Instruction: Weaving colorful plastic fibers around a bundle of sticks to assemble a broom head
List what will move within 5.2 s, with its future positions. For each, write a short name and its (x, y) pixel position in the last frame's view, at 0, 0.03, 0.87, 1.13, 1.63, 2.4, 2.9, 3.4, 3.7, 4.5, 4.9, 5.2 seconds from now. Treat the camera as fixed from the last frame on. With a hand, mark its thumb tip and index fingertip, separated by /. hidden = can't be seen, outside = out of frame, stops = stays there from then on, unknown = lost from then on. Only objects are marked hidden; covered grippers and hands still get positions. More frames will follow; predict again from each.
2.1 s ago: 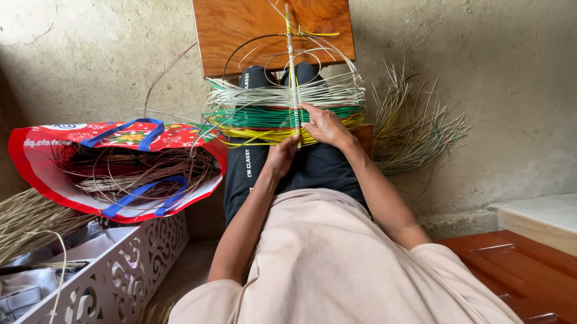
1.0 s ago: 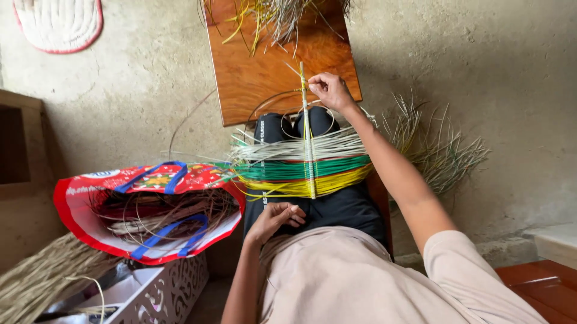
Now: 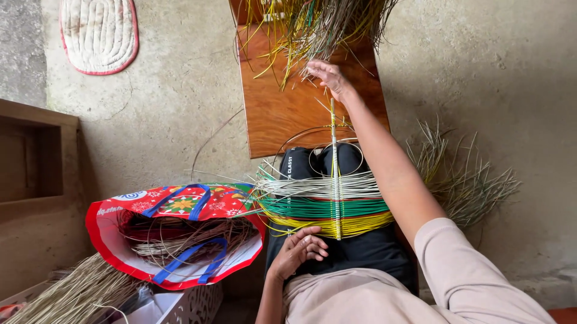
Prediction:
long cream fiber strand: hidden hidden (332, 66) (329, 69) (330, 62) (338, 143) (369, 153) (313, 255) (378, 172) (445, 193) (541, 171) (344, 226)
left hand: (309, 237)/(320, 229) (309, 237)/(320, 229) (308, 234)/(320, 225) (307, 235)/(318, 224) (310, 237)/(321, 227) (334, 235)/(337, 232) (306, 256)/(313, 260) (307, 264)/(314, 266) (220, 278)/(218, 287) (299, 240)/(306, 233) (285, 232)/(282, 232) (318, 242)/(319, 247)
right hand: (307, 72)/(305, 62) (307, 73)/(306, 63) (318, 81)/(317, 78) (316, 88)/(316, 79) (317, 76)/(318, 71) (441, 242)/(419, 228) (380, 252)/(373, 237) (319, 251)/(317, 249) (395, 173)/(392, 175) (469, 182)/(463, 195) (479, 201)/(470, 193) (360, 218)/(360, 222)

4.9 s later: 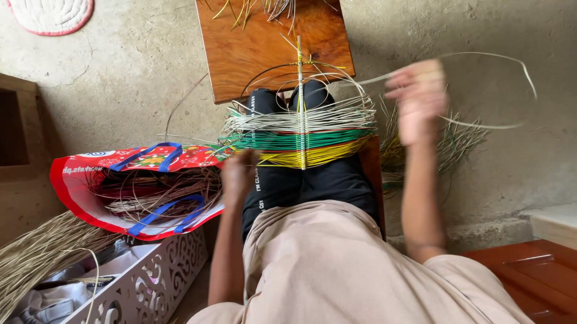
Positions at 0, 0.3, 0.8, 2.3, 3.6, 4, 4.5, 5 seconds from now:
long cream fiber strand: (464, 54) (306, 140) (284, 149) (314, 129) (312, 132) stops
left hand: (253, 154)/(252, 157) (281, 154)/(284, 160) (281, 149)/(285, 157) (297, 133)/(300, 129) (299, 132)/(299, 136) (300, 134)/(297, 138) (301, 136)/(302, 135) (302, 136)/(303, 134)
right hand: (417, 92)/(409, 88) (321, 133)/(321, 139) (284, 149)/(281, 148) (319, 126)/(319, 127) (318, 129)/(322, 132) (319, 129)/(323, 133) (321, 127)/(325, 131) (314, 130)/(318, 132)

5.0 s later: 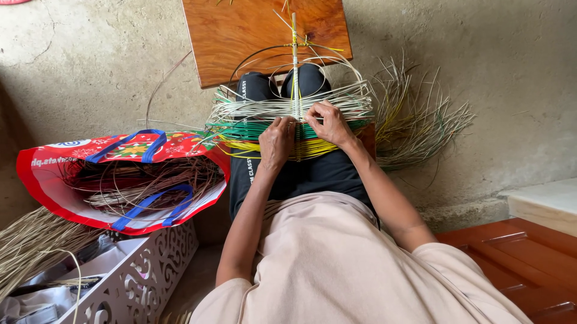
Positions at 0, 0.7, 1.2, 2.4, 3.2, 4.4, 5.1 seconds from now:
long cream fiber strand: (302, 121) (301, 120) (300, 120) (300, 119) (308, 118) (300, 118) (234, 111)
left hand: (293, 124)/(294, 122) (290, 125)/(292, 124) (291, 126)/(294, 122) (288, 122)/(285, 122) (291, 119)/(287, 122) (290, 118)/(290, 120) (163, 96)/(168, 99)

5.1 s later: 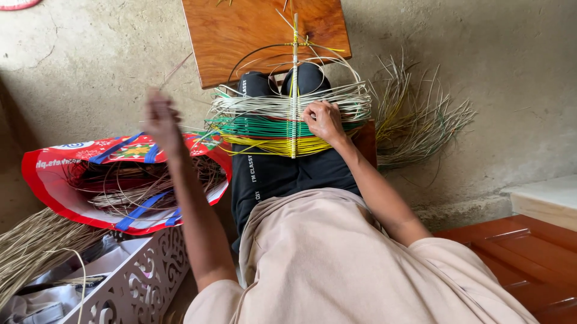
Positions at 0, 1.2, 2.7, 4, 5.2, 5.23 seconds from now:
long cream fiber strand: (234, 112) (228, 84) (516, 37) (391, 70) (395, 145) (395, 145)
left hand: (163, 98)/(169, 101) (264, 108)/(265, 116) (299, 123)/(304, 128) (327, 123)/(340, 126) (286, 84)/(307, 85) (285, 84)/(307, 85)
right hand: (303, 116)/(307, 120) (302, 115)/(306, 119) (486, 36)/(451, 43) (379, 108)/(348, 101) (302, 146)/(295, 153) (303, 146)/(295, 153)

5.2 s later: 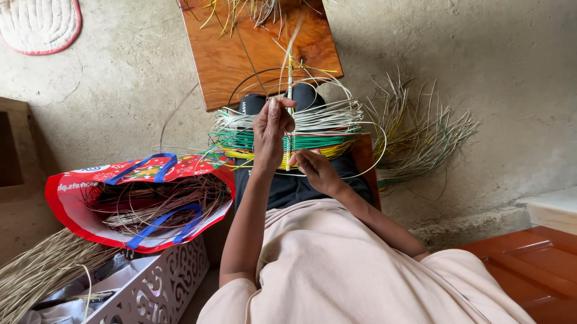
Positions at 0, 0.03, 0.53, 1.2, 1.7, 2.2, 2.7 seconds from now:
long cream fiber strand: (382, 151) (382, 151) (382, 153) (387, 51) (333, 92) (348, 72) (353, 64)
left hand: (275, 101)/(295, 102) (274, 101)/(295, 102) (278, 108)/(298, 107) (276, 135)/(275, 108) (299, 144)/(293, 121) (297, 132)/(294, 126) (286, 127)/(288, 126)
right hand: (296, 158)/(291, 166) (297, 158)/(291, 166) (296, 157)/(295, 168) (381, 82)/(360, 111) (409, 13)/(394, 51) unknown

